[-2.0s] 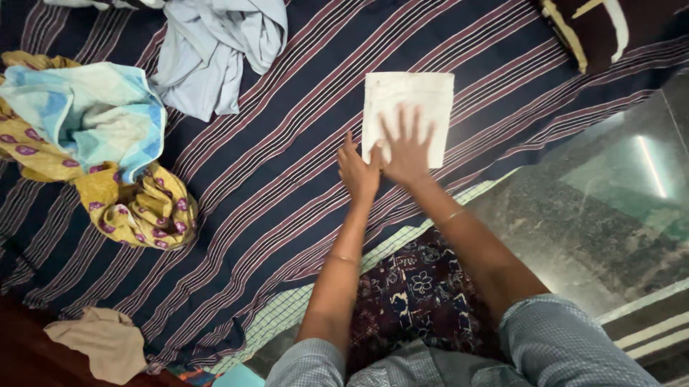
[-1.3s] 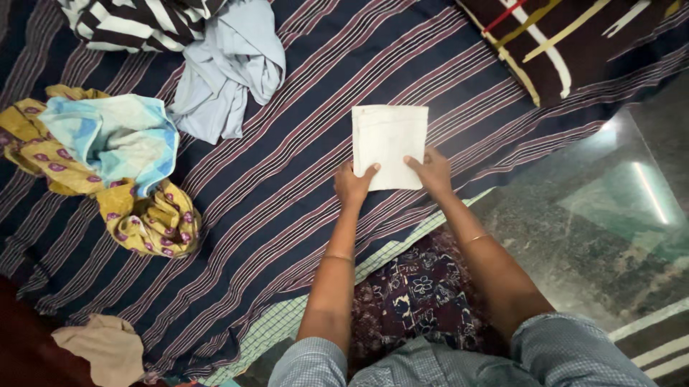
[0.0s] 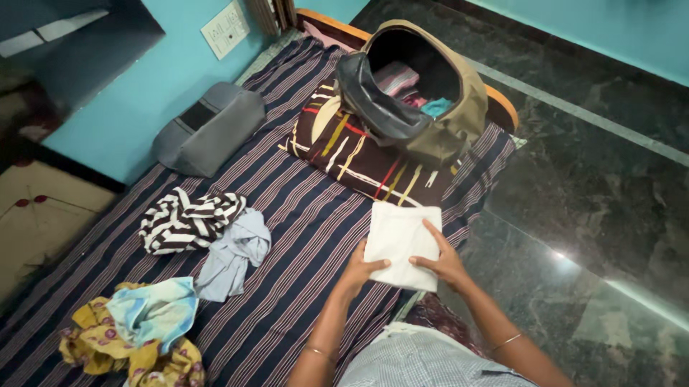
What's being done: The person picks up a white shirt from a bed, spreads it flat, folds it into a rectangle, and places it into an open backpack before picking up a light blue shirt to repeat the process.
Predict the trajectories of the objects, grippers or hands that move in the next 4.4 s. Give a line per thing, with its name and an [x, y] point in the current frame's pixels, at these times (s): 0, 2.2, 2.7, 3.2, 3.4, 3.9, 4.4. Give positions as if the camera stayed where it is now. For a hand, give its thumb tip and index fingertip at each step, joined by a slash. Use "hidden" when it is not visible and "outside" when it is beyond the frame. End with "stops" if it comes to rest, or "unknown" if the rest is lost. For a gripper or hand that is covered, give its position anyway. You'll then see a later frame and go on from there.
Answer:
folded white shirt: [404, 246] [425, 107] [425, 107] hidden hidden hidden hidden
right hand: [412, 262]/[424, 223] [423, 234]/[416, 216] [431, 308]/[417, 283] [465, 333]/[459, 308] [471, 342]/[460, 319] [416, 362]/[403, 335] [330, 363]/[322, 325]

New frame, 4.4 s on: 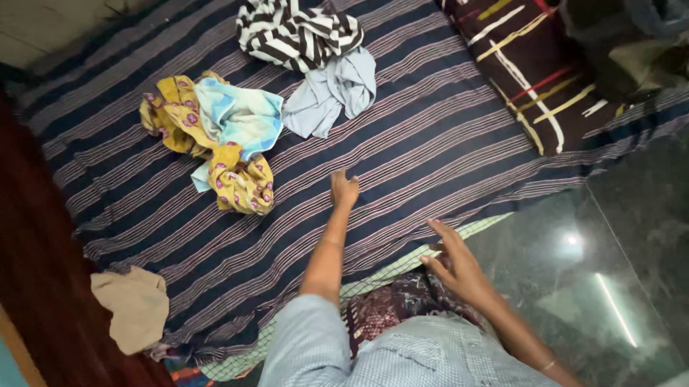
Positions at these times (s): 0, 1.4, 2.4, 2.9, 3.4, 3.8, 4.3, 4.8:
light blue shirt: [333, 92] [449, 240] [397, 207] [406, 205] [399, 208] [399, 208] [407, 218] [415, 212]
left hand: [357, 175]/[345, 163] [452, 267]/[467, 266] [278, 221]/[266, 207] [351, 260]/[343, 249] [358, 281]/[351, 269] [359, 293]/[357, 282] [360, 304]/[358, 291] [416, 302]/[421, 286]
right hand: [425, 260]/[431, 222] [457, 255]/[461, 236] [420, 312]/[419, 277] [445, 299]/[449, 278] [438, 303]/[442, 285] [409, 311]/[400, 293] [407, 317]/[409, 294] [422, 313]/[420, 303]

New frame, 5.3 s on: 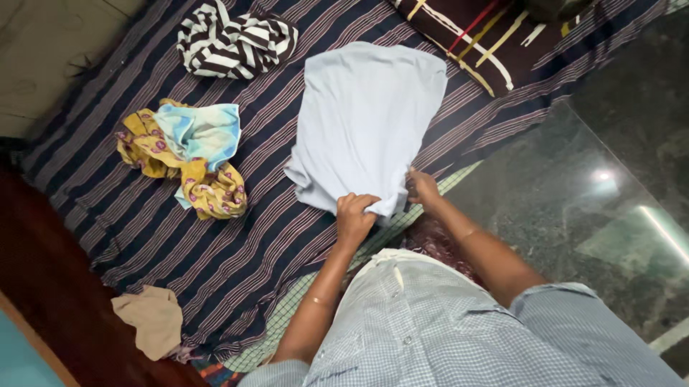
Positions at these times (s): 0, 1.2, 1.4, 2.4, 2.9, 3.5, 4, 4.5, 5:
light blue shirt: [366, 127] [352, 154] [359, 157] [365, 155] [359, 171] [358, 173] [360, 111] [332, 4] [379, 136]
left hand: [375, 210]/[379, 202] [209, 183]/[232, 161] [231, 157]/[260, 141] [319, 179]/[311, 169] [335, 167]/[326, 155] [344, 162]/[329, 162] [225, 57]/[207, 44] [172, 84]/[177, 63] [323, 235]/[325, 232]
right hand: [411, 167]/[407, 175] [553, 83]/[551, 80] [552, 107]/[554, 106] [482, 117]/[484, 107] [466, 171]/[473, 165] [471, 167]/[481, 157] [505, 22]/[500, 21] [564, 1]/outside [489, 201]/[488, 196]

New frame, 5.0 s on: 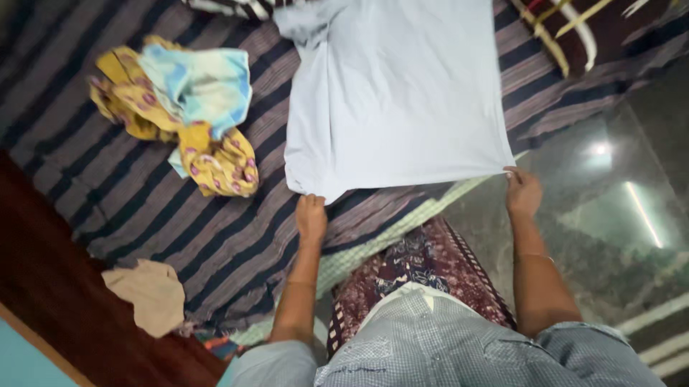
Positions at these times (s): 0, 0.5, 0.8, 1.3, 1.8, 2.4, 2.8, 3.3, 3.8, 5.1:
light blue shirt: [396, 91] [394, 101] [402, 97] [396, 102] [387, 100] [386, 108] [382, 109] [396, 111] [396, 113] [404, 120]
left hand: [320, 204]/[322, 200] [323, 180]/[319, 177] [303, 139]/[275, 134] [281, 162]/[276, 166] [293, 173]/[286, 171] [327, 195]/[307, 185] [338, 208]/[321, 197] [338, 204]/[336, 192] [358, 208]/[349, 204] [352, 210]/[321, 204]
right hand: [508, 173]/[508, 167] [479, 167]/[480, 156] [416, 151]/[419, 129] [393, 163]/[413, 129] [413, 164]/[414, 158] [436, 152]/[439, 154] [512, 199]/[528, 193] [459, 164]/[486, 149] [462, 148]/[471, 137] [352, 206]/[359, 204]

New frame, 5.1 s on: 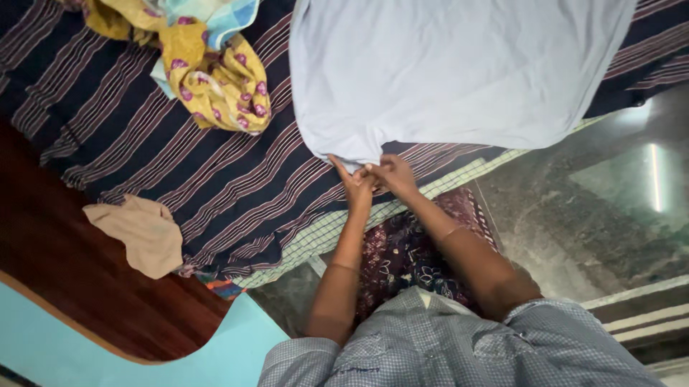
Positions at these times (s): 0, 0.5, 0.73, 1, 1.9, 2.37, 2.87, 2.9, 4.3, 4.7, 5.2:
light blue shirt: [452, 65] [449, 76] [451, 75] [463, 69] [453, 60] [442, 44] outside [437, 1] [440, 18] [434, 37] [433, 50]
left hand: [373, 169]/[335, 158] [374, 182]/[374, 167] [373, 184]/[369, 164] [362, 189]/[342, 179] [355, 147]/[366, 164] [322, 139]/[307, 145] [312, 45]/[286, 51] [313, 54]/[289, 61] [317, 76]/[316, 80] [307, 116]/[300, 127] [338, 124]/[296, 133]
right hand: [373, 165]/[379, 162] [380, 171]/[380, 167] [388, 176]/[378, 163] [390, 191]/[386, 165] [451, 145]/[446, 148] [509, 122]/[501, 125] [554, 39]/[552, 40] [551, 42]/[549, 42] [537, 78]/[526, 88] [522, 119]/[526, 117] [523, 114]/[550, 104]

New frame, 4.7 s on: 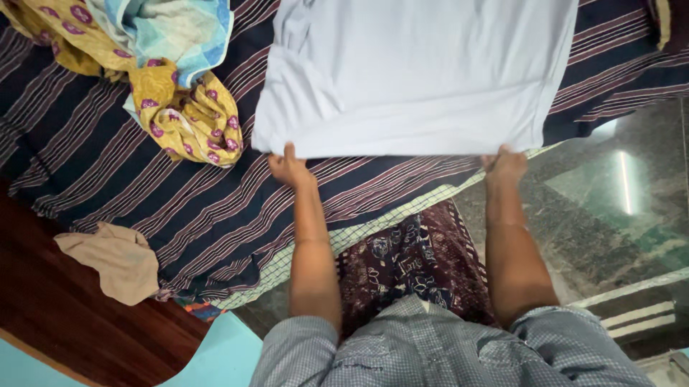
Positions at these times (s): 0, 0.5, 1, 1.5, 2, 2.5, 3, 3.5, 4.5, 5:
light blue shirt: [415, 70] [414, 84] [408, 78] [409, 82] [423, 82] [423, 82] [423, 81] [402, 80] [407, 77] [407, 72]
left hand: [290, 141]/[284, 152] [322, 149]/[279, 159] [387, 145]/[359, 123] [397, 168]/[354, 128] [361, 143]/[327, 124] [326, 136]/[294, 129] [289, 152]/[268, 154] [279, 160]/[272, 156] [305, 108]/[294, 95] [268, 4]/[246, 10]
right hand: [504, 143]/[508, 141] [504, 138]/[530, 130] [508, 139]/[519, 144] [523, 152]/[528, 149] [501, 137]/[538, 109] [461, 127]/[475, 99] [335, 118]/[334, 95] [318, 98]/[323, 91] [436, 51]/[436, 42] [503, 4]/outside

